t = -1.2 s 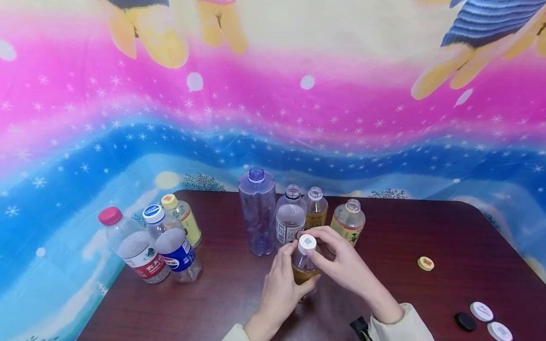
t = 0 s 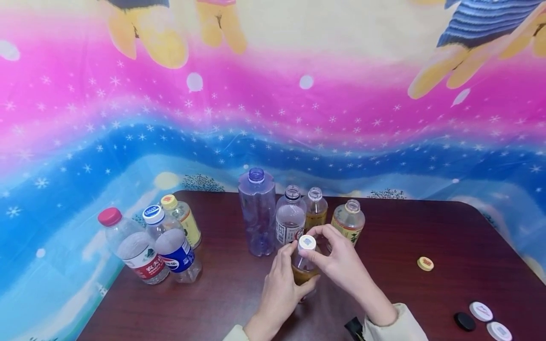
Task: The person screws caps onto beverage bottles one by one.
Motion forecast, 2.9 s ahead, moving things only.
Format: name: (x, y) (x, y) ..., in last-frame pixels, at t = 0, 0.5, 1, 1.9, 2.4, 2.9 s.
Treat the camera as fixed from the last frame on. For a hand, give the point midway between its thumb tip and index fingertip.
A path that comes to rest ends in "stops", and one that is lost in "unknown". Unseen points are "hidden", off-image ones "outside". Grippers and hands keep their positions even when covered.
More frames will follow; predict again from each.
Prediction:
tea bottle with gold and red label: (303, 267) (304, 267) (304, 267) (303, 268) (297, 270) (269, 269)
white cap with QR code: (307, 243) (307, 243) (307, 243) (306, 243) (300, 245) (267, 242)
left hand: (310, 262) (310, 262) (310, 261) (308, 262) (302, 263) (271, 259)
right hand: (307, 246) (305, 242) (306, 244) (306, 243) (298, 245) (357, 233)

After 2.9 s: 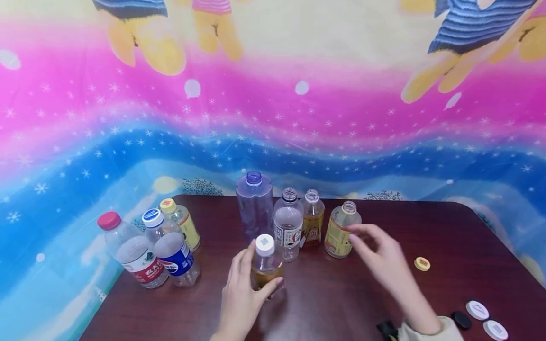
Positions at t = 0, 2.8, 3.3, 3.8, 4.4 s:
tea bottle with gold and red label: (267, 270) (219, 237) stops
white cap with QR code: (265, 243) (212, 211) stops
white cap with colorful logo: (477, 311) hidden hidden (463, 287) (450, 266)
left hand: (269, 260) (238, 225) (254, 209) (251, 205) (254, 210)

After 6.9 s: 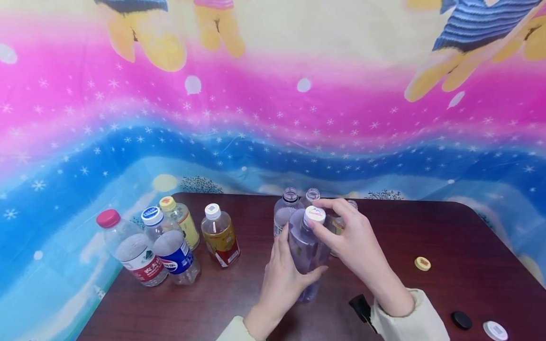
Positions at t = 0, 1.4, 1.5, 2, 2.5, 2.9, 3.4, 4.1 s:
tall purple bottle: (308, 252) (308, 253) (309, 253) (309, 253) (309, 253) (308, 253) (306, 256) (276, 252)
white cap with colorful logo: (315, 215) (315, 216) (314, 216) (316, 216) (315, 216) (313, 216) (312, 218) (267, 208)
left hand: (309, 246) (308, 247) (308, 247) (309, 247) (309, 247) (306, 249) (304, 258) (273, 254)
right hand: (313, 214) (316, 214) (315, 214) (314, 214) (313, 216) (312, 217) (310, 217) (362, 209)

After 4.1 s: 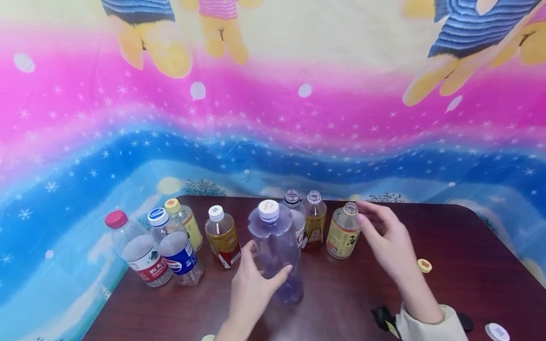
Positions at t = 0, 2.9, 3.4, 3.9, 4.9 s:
tall purple bottle: (277, 252) (259, 212) stops
white cap with colorful logo: (269, 209) (257, 175) stops
black cap: (465, 322) hidden hidden hidden (398, 267)
left hand: (275, 254) (257, 213) (257, 213) (261, 216) (295, 218)

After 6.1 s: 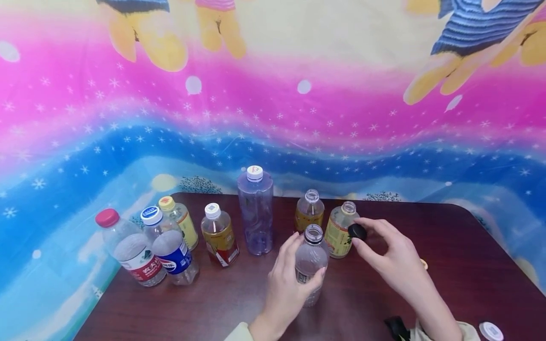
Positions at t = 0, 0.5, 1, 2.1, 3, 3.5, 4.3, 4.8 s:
black cap: (357, 232) (323, 234) stops
right hand: (357, 231) (322, 232) (318, 233) (319, 235) (323, 235) (318, 233) stops

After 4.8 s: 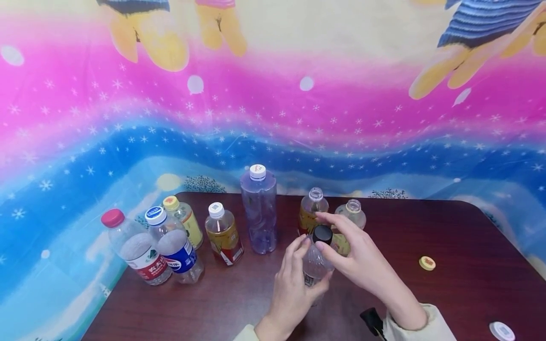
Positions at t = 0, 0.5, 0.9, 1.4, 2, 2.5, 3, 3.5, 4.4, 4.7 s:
clear bottle with white label: (317, 265) (318, 265) (317, 265) (318, 266) (317, 265) (317, 265) (317, 264) (317, 263) (289, 251) (274, 247)
black cap: (322, 234) (322, 235) (322, 234) (323, 234) (322, 235) (321, 236) (322, 235) (320, 233) (288, 219) (272, 215)
left hand: (323, 259) (322, 259) (322, 259) (323, 260) (322, 259) (322, 259) (322, 259) (321, 258) (289, 244) (275, 240)
right hand: (320, 230) (322, 233) (321, 232) (322, 233) (321, 232) (321, 235) (321, 234) (320, 233) (375, 225) (423, 242)

